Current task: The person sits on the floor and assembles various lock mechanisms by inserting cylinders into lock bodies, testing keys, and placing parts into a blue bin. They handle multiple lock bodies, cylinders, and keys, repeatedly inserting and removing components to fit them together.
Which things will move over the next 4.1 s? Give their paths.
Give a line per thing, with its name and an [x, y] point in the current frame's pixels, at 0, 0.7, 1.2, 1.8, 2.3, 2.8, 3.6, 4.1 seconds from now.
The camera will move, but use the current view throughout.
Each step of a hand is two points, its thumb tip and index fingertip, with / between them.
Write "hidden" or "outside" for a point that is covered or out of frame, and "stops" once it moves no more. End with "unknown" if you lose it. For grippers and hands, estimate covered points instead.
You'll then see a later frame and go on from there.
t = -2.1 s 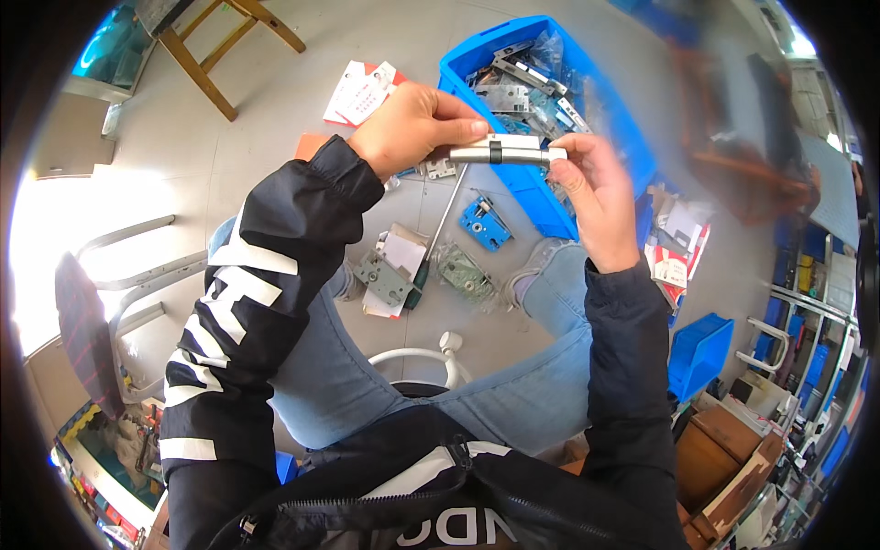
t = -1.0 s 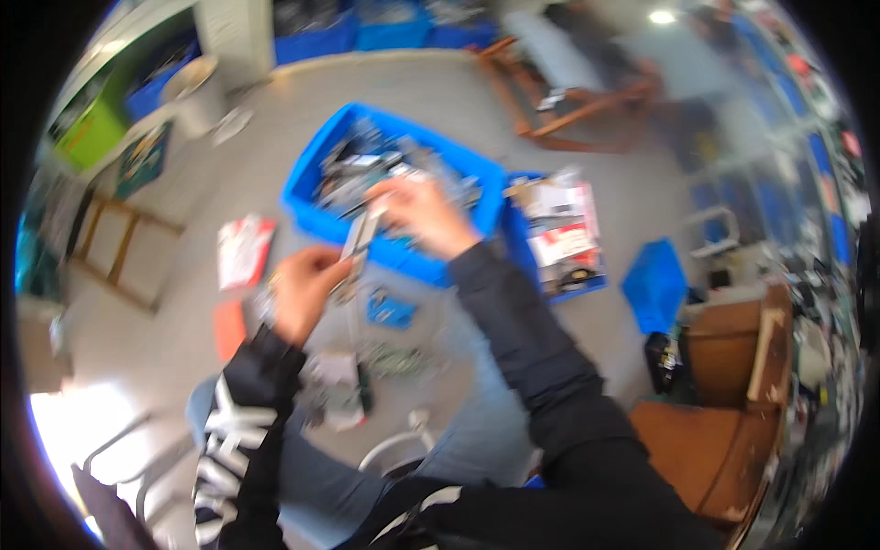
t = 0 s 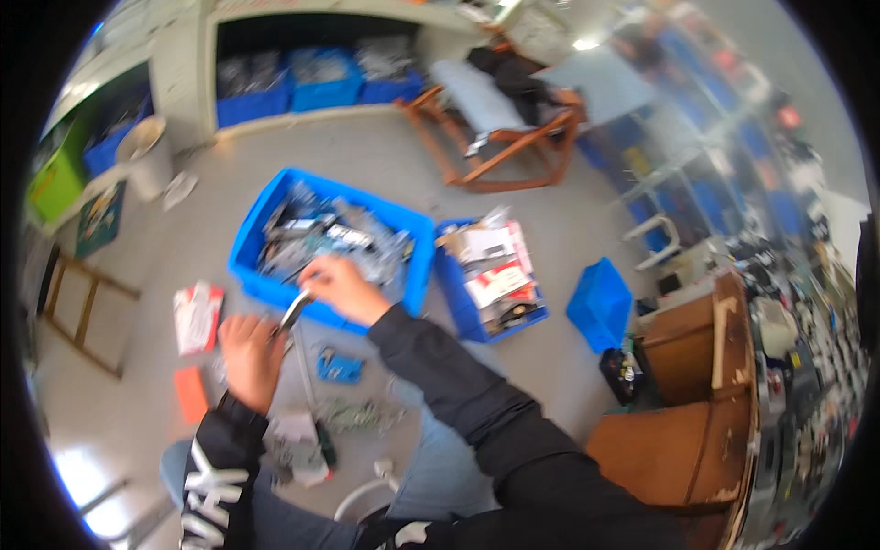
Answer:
silver lock cylinder with thumb turn: [293, 311] [299, 305] [300, 309] [256, 287] [248, 283] [247, 282] [245, 296] [253, 309]
bunch of keys on a ring: hidden hidden [290, 362] [285, 323] [288, 333] [292, 322] [292, 334] [295, 326]
left hand: [280, 340]/[274, 334] [286, 334]/[280, 325] [288, 330]/[289, 326] [262, 308]/[269, 303] [257, 304]/[264, 297] [254, 302]/[261, 300] [234, 297]/[263, 298] [239, 300]/[263, 316]
right hand: [305, 286]/[304, 282] [313, 278]/[309, 269] [315, 273]/[307, 268] [287, 318]/[290, 316] [291, 305]/[280, 318] [289, 300]/[286, 323] [291, 312]/[287, 333] [303, 288]/[274, 325]

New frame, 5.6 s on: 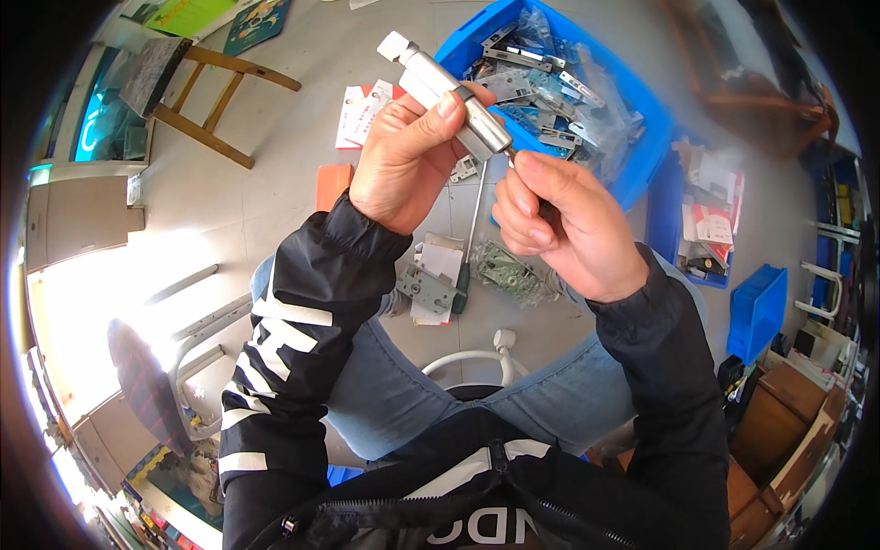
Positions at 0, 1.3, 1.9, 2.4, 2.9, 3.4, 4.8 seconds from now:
silver lock cylinder with thumb turn: [451, 96] [451, 105] [438, 111] [445, 118] [416, 102] [441, 100] [464, 81]
bunch of keys on a ring: [514, 161] [509, 150] [486, 153] [481, 158] [459, 142] [484, 152] [511, 167]
left hand: [443, 99]/[481, 92] [460, 90]/[479, 106] [439, 111]/[461, 107] [454, 118]/[463, 116] [425, 102]/[439, 98] [446, 103]/[466, 95] [451, 81]/[493, 76]
right hand: [533, 152]/[533, 212] [508, 164]/[522, 173] [488, 161]/[501, 168] [485, 168]/[497, 173] [461, 151]/[467, 178] [479, 152]/[468, 185] [517, 136]/[502, 159]

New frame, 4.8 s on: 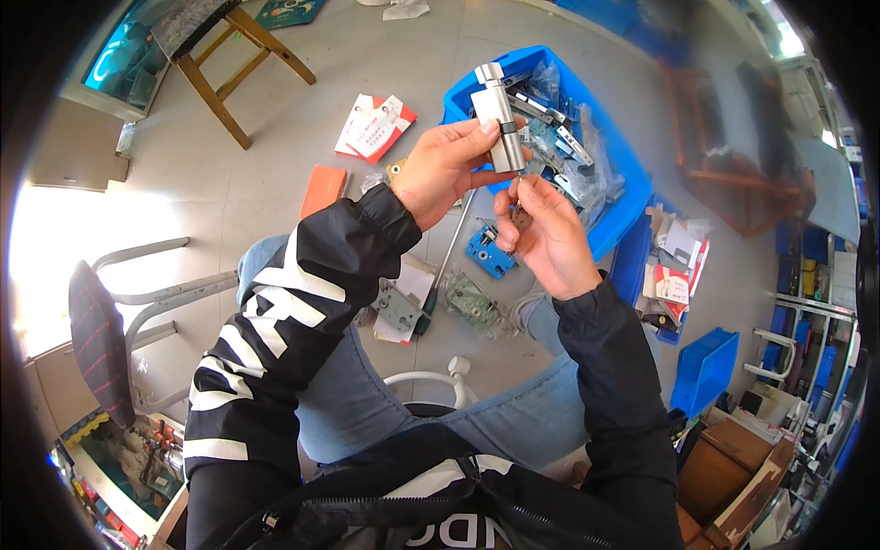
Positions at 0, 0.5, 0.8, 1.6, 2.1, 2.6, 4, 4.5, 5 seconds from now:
silver lock cylinder with thumb turn: [498, 121] hidden hidden [495, 125] [475, 147] [482, 130] [479, 203] [475, 208] [475, 187]
bunch of keys on a ring: [520, 203] hidden hidden hidden [478, 207] [508, 210] [520, 209] [507, 215] [538, 180]
left hand: [490, 118]/[520, 123] [498, 121]/[509, 138] [490, 121]/[494, 136] [493, 136]/[500, 143] [480, 145]/[495, 150] [485, 130]/[505, 131] [480, 213]/[467, 198] [475, 216]/[461, 196] [506, 203]/[476, 214]
right hand: [532, 179]/[513, 196] [535, 177]/[502, 188] [520, 171]/[498, 187] [499, 204]/[498, 208] [487, 207]/[473, 214] [523, 193]/[498, 203] [517, 202]/[525, 223] [519, 198]/[506, 232] [570, 187]/[543, 179]

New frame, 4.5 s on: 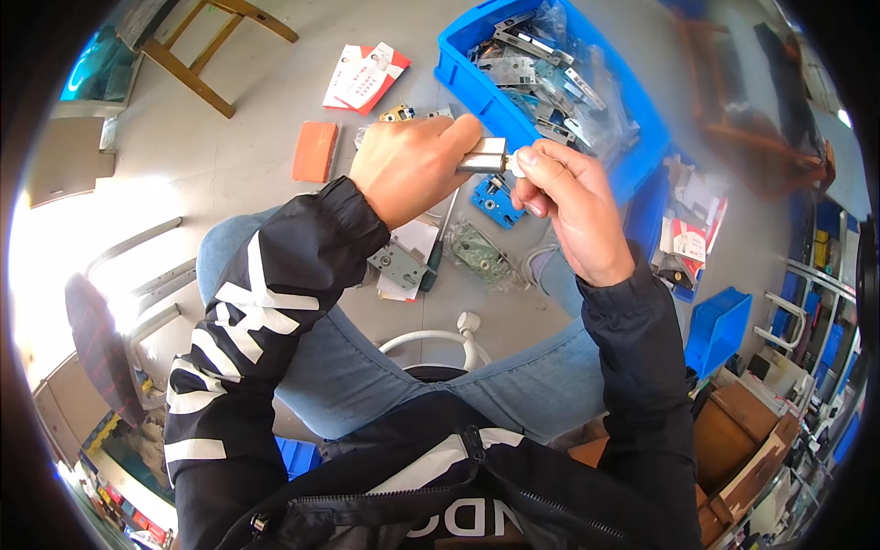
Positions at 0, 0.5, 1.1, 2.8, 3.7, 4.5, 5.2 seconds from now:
silver lock cylinder with thumb turn: [477, 155] [475, 131] [504, 157] hidden hidden hidden hidden
bunch of keys on a ring: [516, 164] [552, 122] [534, 131] hidden hidden hidden hidden
steel lock cylinder with knob: hidden hidden hidden hidden hidden [538, 79] [532, 40]
left hand: [478, 165]/[460, 142] [514, 149]/[479, 163] [511, 207]/[521, 130] [423, 177]/[425, 157] [388, 147]/[404, 132] [350, 149]/[352, 124] [404, 118]/[409, 94]
right hand: [530, 143]/[515, 184] [591, 131]/[557, 122] [527, 133]/[512, 133] [694, 289]/[692, 281] [660, 173]/[641, 164] [539, 87]/[546, 75] [554, 59]/[533, 63]

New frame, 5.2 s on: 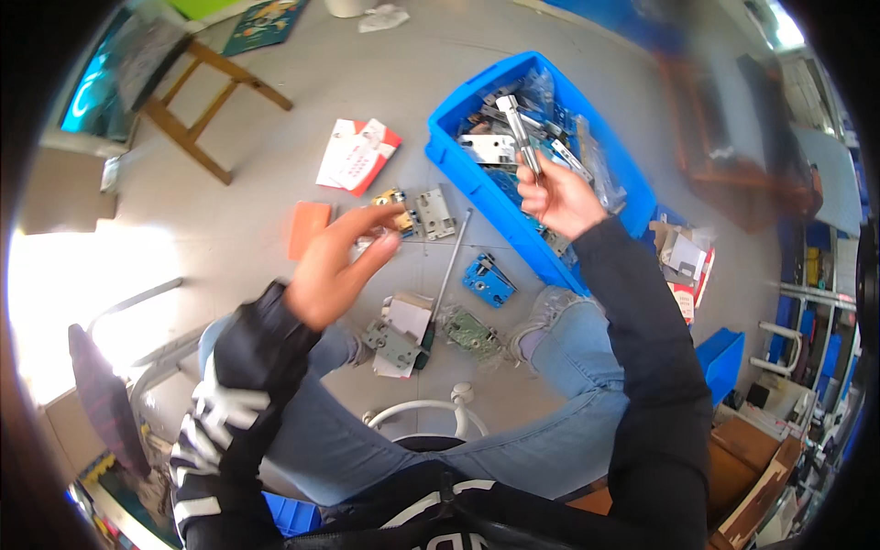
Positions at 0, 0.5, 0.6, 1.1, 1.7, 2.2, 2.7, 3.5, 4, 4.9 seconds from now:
steel lock cylinder with knob: [518, 132] [416, 215] [439, 206] [455, 210] [444, 210] [294, 124] [460, 278] [487, 297] [488, 299] [573, 228]
single metal key: [538, 177] [453, 289] [472, 272] [499, 276] [490, 276] [469, 290] hidden hidden hidden hidden
grey mortise lock body: [392, 345] [392, 345] [392, 345] [392, 345] [392, 345] [392, 345] [392, 345] [392, 345] [398, 356] [477, 220]
left hand: [394, 243]/[398, 211] [408, 202]/[436, 198] [424, 197]/[451, 196] [431, 198]/[461, 195] [435, 216]/[454, 199] [283, 110]/[320, 93] [473, 278]/[480, 286] [381, 345]/[397, 312] [383, 356]/[379, 340] [461, 252]/[460, 212]
right hand: [540, 152]/[520, 157] [467, 280]/[449, 294] [464, 278]/[461, 276] [508, 247]/[500, 277] [503, 251]/[493, 288] [490, 301]/[493, 329] [513, 275]/[494, 243] [510, 275]/[502, 267] [513, 272]/[502, 272] [595, 244]/[600, 213]

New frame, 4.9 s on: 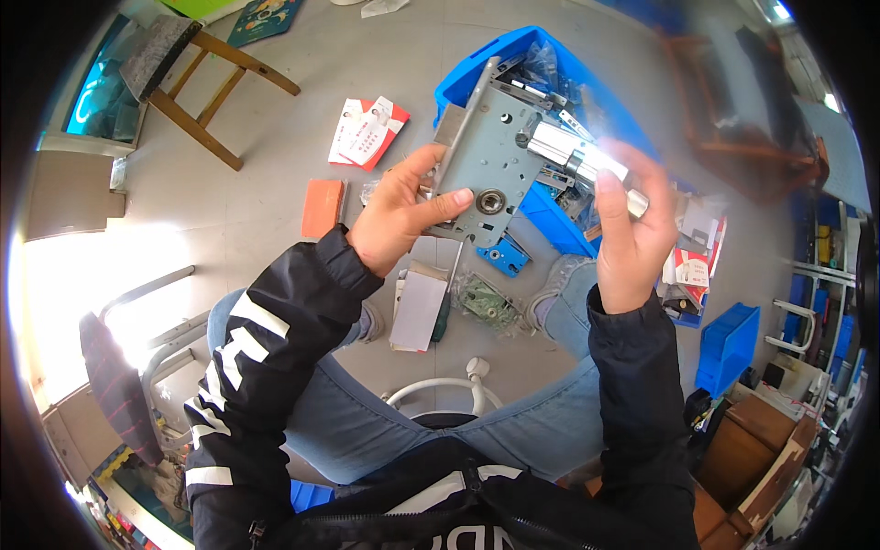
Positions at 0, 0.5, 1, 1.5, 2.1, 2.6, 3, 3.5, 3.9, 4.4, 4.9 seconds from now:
steel lock cylinder with knob: [580, 161] [568, 171] [551, 180] [540, 212] [533, 195] [495, 196] [495, 192] [490, 216] [479, 221] [472, 217] [472, 216]
single metal key: hidden [563, 227] [550, 229] [519, 248] [523, 241] [507, 241] [496, 241] [483, 242] [507, 233] [498, 237] [500, 246]
grey mortise lock body: [487, 158] [485, 176] [471, 197] [472, 223] [454, 225] [520, 225] [526, 225] [439, 250] [415, 251] [418, 244] [418, 244]
left hand: [473, 194]/[470, 162] [493, 223]/[478, 181] [471, 244]/[481, 176] [476, 264]/[509, 170] [475, 255]/[496, 200] [466, 193]/[495, 175] [508, 225]/[497, 162] [448, 164]/[502, 199] [441, 183]/[472, 205] [435, 176]/[478, 198] [434, 176]/[477, 192]
right hand: [604, 174]/[606, 148] [568, 180]/[579, 156] [557, 177]/[560, 162] [520, 201]/[532, 174] [518, 198]/[528, 176] [543, 184]/[523, 183] [555, 190]/[531, 186] [505, 203]/[485, 202] [505, 203]/[484, 238] [496, 205]/[493, 248] [493, 213]/[490, 255]

